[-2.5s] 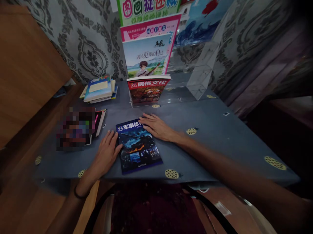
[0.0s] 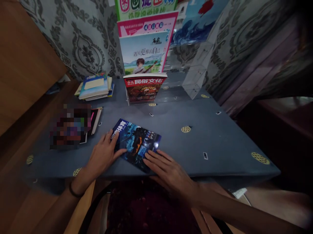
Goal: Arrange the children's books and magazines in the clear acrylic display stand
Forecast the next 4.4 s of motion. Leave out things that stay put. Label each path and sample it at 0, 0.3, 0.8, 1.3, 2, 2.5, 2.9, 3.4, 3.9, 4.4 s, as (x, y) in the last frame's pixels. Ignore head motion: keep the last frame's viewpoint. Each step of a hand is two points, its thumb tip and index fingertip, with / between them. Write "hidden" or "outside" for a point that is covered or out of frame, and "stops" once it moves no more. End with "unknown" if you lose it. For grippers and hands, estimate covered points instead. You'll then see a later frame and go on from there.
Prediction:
dark blue military sports book: (135, 144) (140, 161) (137, 135) (139, 135) (138, 136) (139, 134) (139, 134) (137, 134) (135, 146) (133, 152)
left hand: (124, 149)/(119, 133) (121, 174)/(121, 150) (105, 121)/(105, 123) (119, 124)/(118, 126) (119, 126)/(119, 127) (118, 125)/(118, 127) (115, 125)/(118, 126) (116, 126)/(118, 126) (124, 131)/(118, 136) (128, 138)/(123, 141)
right hand: (150, 172)/(142, 162) (164, 191)/(153, 187) (165, 115)/(164, 118) (153, 118)/(147, 115) (165, 156)/(151, 147) (122, 167)/(111, 161) (115, 143)/(107, 141) (135, 141)/(130, 130) (148, 163)/(138, 136) (150, 170)/(137, 142)

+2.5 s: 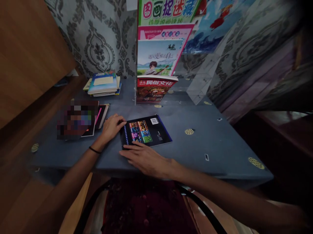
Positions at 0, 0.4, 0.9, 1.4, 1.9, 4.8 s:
dark blue military sports book: (145, 132) (145, 132) (143, 132) (141, 143) (140, 148) (145, 118)
left hand: (125, 122)/(125, 123) (123, 121)/(125, 122) (123, 122)/(125, 123) (132, 127)/(125, 131) (137, 134)/(130, 137) (135, 103)/(137, 107)
right hand: (128, 161)/(118, 154) (122, 138)/(114, 135) (141, 137)/(137, 127) (154, 159)/(145, 134) (156, 165)/(144, 139) (157, 109)/(143, 113)

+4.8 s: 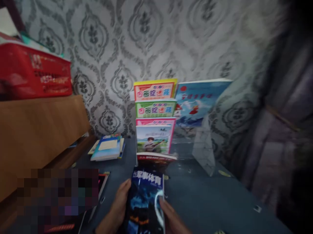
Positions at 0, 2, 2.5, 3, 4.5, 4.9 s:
dark blue military sports book: (146, 203) (146, 221) (145, 209) (144, 220) (155, 165) (152, 146)
left hand: (133, 180)/(136, 180) outside/(144, 183) (149, 220)/(141, 180) unknown

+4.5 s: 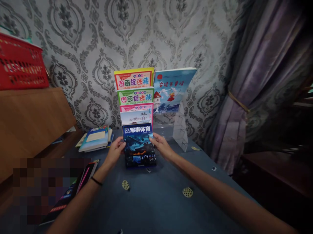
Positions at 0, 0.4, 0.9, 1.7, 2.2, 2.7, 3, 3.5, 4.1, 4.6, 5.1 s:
dark blue military sports book: (139, 146) (136, 130) (137, 134) (137, 140) stops
left hand: (128, 142)/(127, 139) (123, 130)/(124, 127) (124, 135)/(124, 133) (124, 138)/(123, 138) (125, 138)/(124, 140) (125, 137)/(123, 140) (126, 138)/(125, 141) (125, 138)/(125, 140) (125, 138)/(125, 139) (122, 143)/(121, 139) (121, 156)/(121, 152)
right hand: (148, 138)/(145, 136) (146, 126)/(142, 123) (147, 131)/(145, 130) (147, 137)/(150, 139) (149, 139)/(149, 140) (150, 141)/(148, 143) (151, 140)/(148, 142) (151, 141)/(148, 142) (151, 141)/(148, 142) (155, 144)/(154, 139) (149, 160)/(145, 158)

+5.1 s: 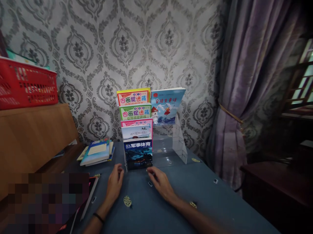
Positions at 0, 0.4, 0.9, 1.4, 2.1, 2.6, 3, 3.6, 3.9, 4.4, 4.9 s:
black book with red stripe: (53, 205) (53, 205) (53, 205) (51, 212) (53, 217) (50, 221) (46, 226) (65, 198) (88, 211) (135, 218) (134, 219)
left hand: (122, 170)/(122, 166) (124, 173)/(125, 169) (122, 175)/(125, 173) (95, 174)/(91, 167) (81, 195)/(75, 191) outside/(75, 198) outside/(66, 208) (50, 222)/(55, 211) outside/(97, 214) (137, 223)/(136, 208) (119, 195)/(123, 184)
right hand: (150, 173)/(146, 172) (148, 177)/(145, 176) (148, 177)/(144, 177) (146, 178)/(143, 178) (146, 179)/(142, 178) (144, 182)/(141, 181) (88, 232)/(82, 229) (88, 193)/(87, 199) (104, 184)/(102, 190) (137, 194)/(135, 185) (130, 201)/(125, 188)

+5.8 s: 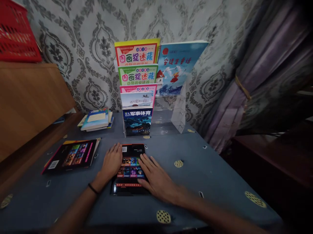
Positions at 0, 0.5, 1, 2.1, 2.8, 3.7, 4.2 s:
left hand: (120, 152)/(123, 146) (121, 157)/(122, 148) (128, 194)/(128, 172) (132, 193)/(128, 173) (134, 193)/(128, 173) (124, 168)/(123, 161) (125, 157)/(122, 156)
right hand: (138, 180)/(135, 161) (138, 196)/(130, 177) (139, 195)/(130, 176) (137, 166)/(132, 159) (144, 171)/(137, 163) (148, 175)/(141, 166) (146, 178)/(141, 164)

